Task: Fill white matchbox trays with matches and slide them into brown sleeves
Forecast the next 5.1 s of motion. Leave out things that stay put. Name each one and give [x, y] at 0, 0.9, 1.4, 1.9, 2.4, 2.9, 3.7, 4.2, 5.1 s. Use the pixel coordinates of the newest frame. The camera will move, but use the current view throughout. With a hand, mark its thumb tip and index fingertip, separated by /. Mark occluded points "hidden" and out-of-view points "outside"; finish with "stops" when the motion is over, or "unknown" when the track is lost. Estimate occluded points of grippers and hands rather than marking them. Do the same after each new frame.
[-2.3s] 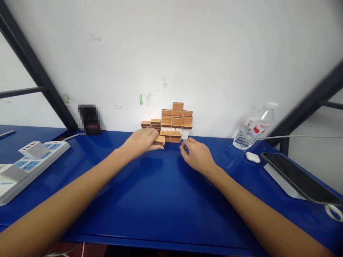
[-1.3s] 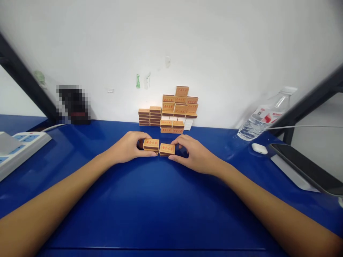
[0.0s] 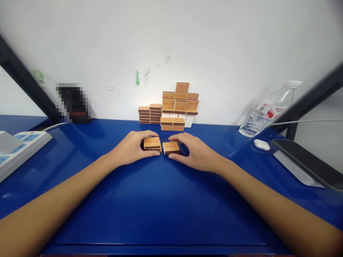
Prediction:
brown matchbox sleeve: [152, 142] [162, 132] [172, 133] [193, 136] [199, 135] [205, 144] hidden hidden [209, 147]
brown matchbox sleeve: [152, 146] [158, 151] [158, 151] [158, 151] [158, 151] [158, 150] [169, 136] [170, 138] [214, 140]
brown matchbox sleeve: [152, 148] [159, 156] stops
brown matchbox sleeve: [153, 151] [159, 158] stops
white matchbox tray: hidden hidden [159, 137] [154, 134] [151, 138] stops
white matchbox tray: hidden hidden hidden hidden hidden hidden [160, 139] [159, 142] [152, 130]
left hand: [160, 154]/[160, 139] [163, 143]/[159, 129] [163, 146]/[161, 131] [154, 140]/[151, 131] [153, 141]/[150, 135] [165, 148]/[163, 138] [170, 145]/[166, 133] [170, 148]/[166, 134] [154, 134]/[151, 127]
right hand: [171, 156]/[168, 142] [175, 137]/[178, 126] [177, 132]/[178, 138] [193, 137]/[195, 135] [196, 137]/[205, 133] [204, 137]/[213, 137] [180, 128]/[176, 138] [173, 138]/[176, 144] [204, 133]/[206, 134]

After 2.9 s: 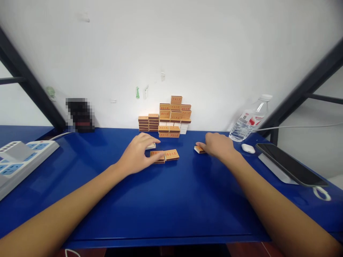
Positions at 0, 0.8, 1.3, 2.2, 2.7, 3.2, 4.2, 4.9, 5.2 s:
brown matchbox sleeve: [158, 155] [166, 143] [167, 144] [202, 145] [202, 145] [202, 145] [202, 145] [202, 145] [198, 148]
brown matchbox sleeve: [171, 154] [171, 154] [171, 154] [171, 154] [171, 154] [167, 147] [165, 146] [204, 142] [204, 146]
white matchbox tray: hidden [158, 144] [158, 147] [151, 137] [160, 144] hidden hidden [159, 145] [159, 145]
left hand: [164, 153]/[161, 144] [168, 150]/[164, 140] [168, 153]/[164, 140] [154, 141]/[151, 134] [158, 146]/[156, 136] [168, 154]/[167, 143] [166, 158]/[165, 138] [162, 151]/[160, 137] [162, 151]/[160, 138]
right hand: [198, 142]/[206, 142] [176, 135]/[173, 144] [170, 144]/[173, 149] [198, 139]/[200, 139] [175, 159]/[176, 151] [172, 153]/[170, 142] [167, 146]/[173, 151] [203, 142]/[206, 141] [203, 158]/[198, 149]

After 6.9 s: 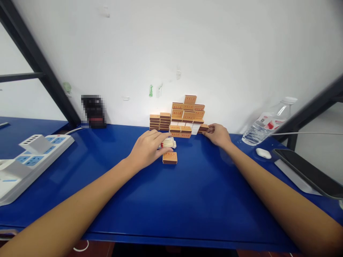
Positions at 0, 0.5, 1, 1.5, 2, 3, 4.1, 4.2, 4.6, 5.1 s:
brown matchbox sleeve: [170, 157] [170, 157] [169, 156] [178, 150] [172, 146] [176, 143] [177, 160] stops
brown matchbox sleeve: [170, 163] [170, 163] [170, 163] [170, 163] [170, 163] [170, 163] [174, 141] [174, 143] [171, 145] [172, 147]
white matchbox tray: [168, 143] [167, 142] [153, 134] [152, 143] hidden hidden hidden hidden hidden hidden
white matchbox tray: hidden hidden hidden hidden hidden [168, 147] [169, 161] stops
left hand: [173, 149]/[171, 135] [173, 149]/[169, 135] [156, 138]/[155, 128] [169, 148]/[165, 138] [172, 151]/[171, 142] [172, 151]/[171, 141] [173, 150]/[170, 140] [173, 149]/[170, 140] [176, 151]/[174, 140] [180, 154]/[177, 142]
right hand: [202, 133]/[205, 129] [206, 130]/[209, 127] [173, 161]/[172, 149] [178, 157]/[176, 147] [182, 140]/[183, 143] [180, 143]/[182, 149] [189, 135]/[189, 136] [186, 137]/[183, 142] [184, 138]/[180, 145] [182, 141]/[180, 150]

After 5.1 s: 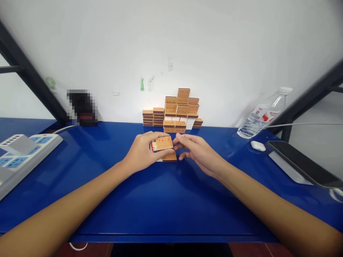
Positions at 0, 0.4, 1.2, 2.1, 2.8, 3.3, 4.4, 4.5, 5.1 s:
brown matchbox sleeve: [169, 157] [169, 157] [169, 155] [203, 133] [212, 125] [210, 124] [207, 122] stops
brown matchbox sleeve: [165, 143] [173, 137] [199, 139] [199, 139] [210, 129] [208, 127] stops
white matchbox tray: [160, 160] [160, 160] [160, 160] [167, 157] [167, 157] [166, 156] [168, 156] [167, 158] [165, 154]
white matchbox tray: [154, 146] [164, 140] [161, 145] [164, 152] [164, 153] [164, 152] [165, 151] [166, 153] [184, 142]
bunch of red-tipped matches: [154, 146] [164, 140] [161, 145] [164, 152] [164, 152] [164, 152] [165, 151] [166, 153] [184, 142]
left hand: [173, 150]/[170, 137] [170, 147]/[166, 135] [162, 151]/[164, 141] [164, 161]/[169, 148] [165, 163]/[168, 146] [165, 163]/[168, 147] [166, 160]/[171, 143] [167, 161]/[172, 139] [164, 160]/[168, 144]
right hand: [173, 136]/[173, 145] [177, 136]/[177, 140] [173, 163]/[172, 153] [205, 138]/[201, 132] [207, 131]/[208, 123] [208, 130]/[213, 123] [181, 145]/[180, 139] [171, 159]/[169, 148] [186, 146]/[186, 140]

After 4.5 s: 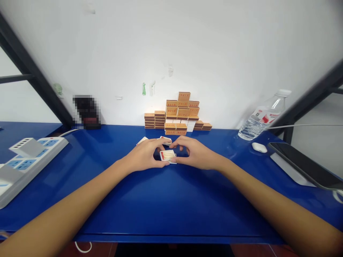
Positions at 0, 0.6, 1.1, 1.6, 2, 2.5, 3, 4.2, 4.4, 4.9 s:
white matchbox tray: [168, 155] [186, 144] [183, 138] [183, 141] [182, 141] [183, 136] [182, 139] [183, 139] stops
bunch of red-tipped matches: [168, 155] [186, 145] [183, 138] [182, 143] [181, 146] stops
left hand: [169, 163]/[174, 142] [166, 162]/[170, 147] [166, 161]/[167, 153] stops
right hand: [173, 161]/[171, 151] [188, 148]/[187, 142] [183, 142]/[186, 135] [182, 143]/[184, 139] [183, 142]/[182, 141] [188, 134]/[186, 136] [187, 138]/[180, 136] [188, 139]/[184, 138] stops

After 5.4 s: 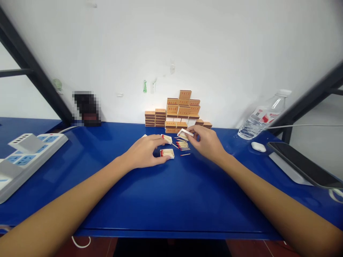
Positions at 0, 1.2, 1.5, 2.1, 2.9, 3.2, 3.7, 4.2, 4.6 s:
white matchbox tray: [185, 134] [173, 145] [173, 145] [171, 148] [170, 146] [169, 140] [168, 140] stops
left hand: [169, 156]/[170, 142] [172, 151]/[171, 139] [172, 152]/[171, 140] [173, 156]/[171, 144] [172, 154]/[170, 141] [169, 148]/[167, 136] [168, 147]/[166, 135] stops
right hand: [187, 135]/[186, 133] [175, 153]/[177, 150] [174, 153]/[178, 152] [174, 155]/[175, 154] [174, 153]/[177, 154] [185, 141]/[186, 141] [189, 146]/[185, 144] [188, 145]/[188, 147] [186, 154]/[188, 152]

